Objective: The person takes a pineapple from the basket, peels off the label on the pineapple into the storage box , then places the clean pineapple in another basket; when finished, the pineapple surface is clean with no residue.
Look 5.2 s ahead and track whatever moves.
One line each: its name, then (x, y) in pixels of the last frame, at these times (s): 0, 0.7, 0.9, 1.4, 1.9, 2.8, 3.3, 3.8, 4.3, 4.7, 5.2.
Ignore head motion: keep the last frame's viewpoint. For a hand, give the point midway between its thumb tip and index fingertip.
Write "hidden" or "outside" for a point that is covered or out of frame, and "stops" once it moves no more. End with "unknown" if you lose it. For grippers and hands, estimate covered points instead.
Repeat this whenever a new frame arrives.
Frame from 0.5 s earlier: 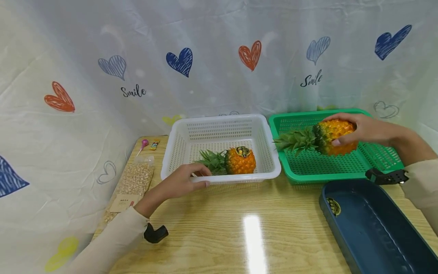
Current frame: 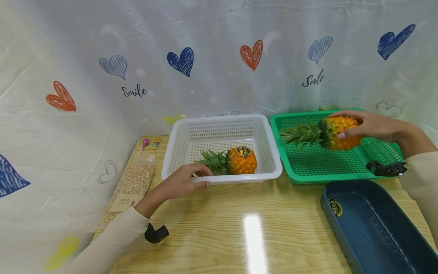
yellow-orange pineapple: (332, 133) (330, 134) (325, 135) (323, 138) stops
right hand: (334, 125) (330, 127) (325, 128) (322, 131) (325, 133) (325, 132) (325, 131) (327, 128) (324, 120) (306, 125) (278, 135)

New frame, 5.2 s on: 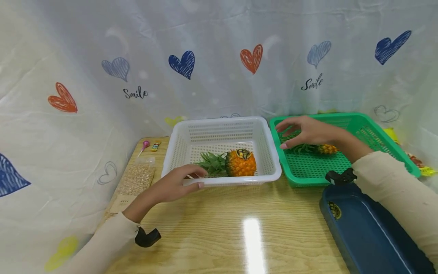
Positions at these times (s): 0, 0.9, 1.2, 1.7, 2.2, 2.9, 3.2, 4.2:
left hand: (204, 180) (176, 163) (176, 166) (178, 168) stops
right hand: (277, 137) (249, 142) (244, 142) (237, 146) (232, 152) (229, 158) (230, 158) (235, 154)

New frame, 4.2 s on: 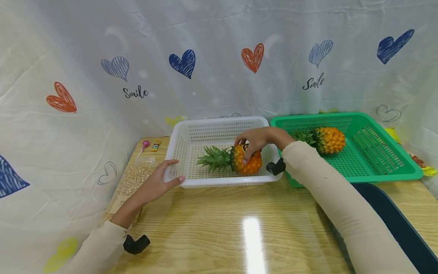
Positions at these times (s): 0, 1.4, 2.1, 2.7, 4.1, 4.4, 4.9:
orange pineapple: (237, 159) (256, 158) (264, 185) (268, 225) (256, 216) stops
round black and yellow label: (246, 146) (272, 145) (281, 169) (282, 209) (269, 207) stops
left hand: (179, 168) (178, 169) (179, 169) (179, 169) (175, 166) (171, 162) (189, 177)
right hand: (236, 154) (256, 151) (265, 177) (267, 215) (255, 211) stops

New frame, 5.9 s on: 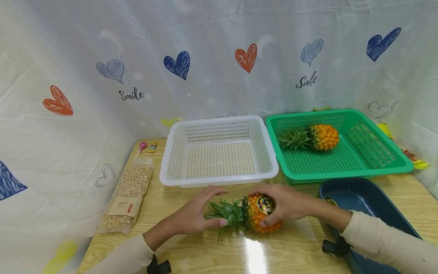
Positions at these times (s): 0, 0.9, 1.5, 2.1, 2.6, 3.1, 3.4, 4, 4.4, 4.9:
round black and yellow label: (266, 204) (266, 200) (265, 201) (264, 201) (265, 201) (265, 200) (265, 200) (272, 190) (279, 188) (290, 186)
right hand: (251, 209) (254, 203) (260, 196) (261, 198) (264, 197) (263, 196) (264, 195) (272, 190) (278, 186) (289, 182)

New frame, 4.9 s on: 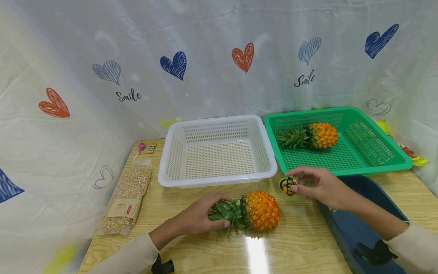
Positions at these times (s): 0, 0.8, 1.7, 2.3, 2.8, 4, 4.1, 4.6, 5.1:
round black and yellow label: (289, 186) (311, 186) (337, 203) (346, 221) (347, 228) (346, 232) stops
right hand: (288, 182) (313, 181) (337, 196) (346, 214) (343, 219) (323, 206) (316, 206) (284, 204) (264, 200)

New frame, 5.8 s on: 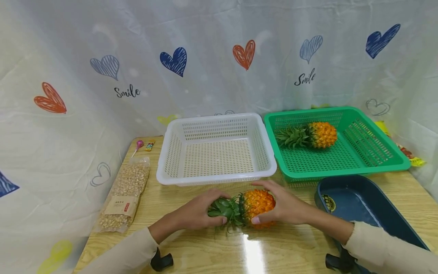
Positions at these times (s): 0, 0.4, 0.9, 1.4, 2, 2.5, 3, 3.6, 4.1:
orange pineapple: (249, 209) (249, 209) (249, 209) (249, 210) (252, 210) (263, 208) (275, 206) (295, 199) (309, 177)
left hand: (228, 209) (228, 209) (228, 209) (228, 210) (227, 208) (221, 203) (211, 187) (204, 176) (205, 175)
right hand: (250, 199) (246, 202) (245, 206) (245, 207) (249, 206) (260, 205) (275, 201) (295, 194) (309, 171)

